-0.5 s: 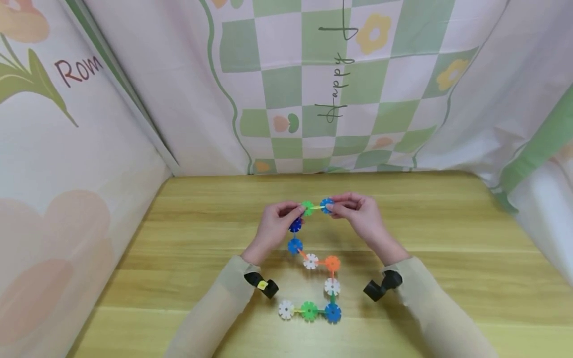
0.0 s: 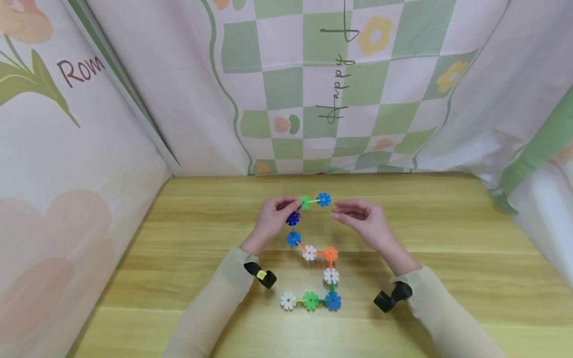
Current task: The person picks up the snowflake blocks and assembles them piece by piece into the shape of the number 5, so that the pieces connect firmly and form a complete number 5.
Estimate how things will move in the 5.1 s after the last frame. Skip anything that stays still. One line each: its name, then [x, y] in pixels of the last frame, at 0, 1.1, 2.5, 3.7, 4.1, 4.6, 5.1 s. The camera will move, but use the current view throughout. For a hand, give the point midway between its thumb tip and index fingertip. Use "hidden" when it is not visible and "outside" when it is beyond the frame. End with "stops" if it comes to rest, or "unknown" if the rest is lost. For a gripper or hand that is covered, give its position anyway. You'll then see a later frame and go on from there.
colorful snowflake block number 5: [310, 253] [308, 257] [314, 242] [317, 230] [314, 231] [313, 226] [311, 223]
left hand: [313, 202] [307, 211] [312, 230] [318, 254] [317, 253] [301, 226] [309, 207]
right hand: [346, 211] [332, 303] [345, 225] [351, 189] [348, 191] [344, 193] [326, 198]

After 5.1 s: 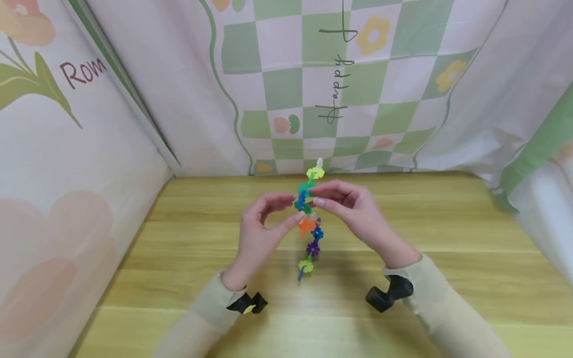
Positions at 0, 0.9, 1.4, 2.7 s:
left hand: [309, 206] [300, 195] [300, 185] [301, 197]
right hand: [326, 197] [338, 223] [335, 242] [340, 240]

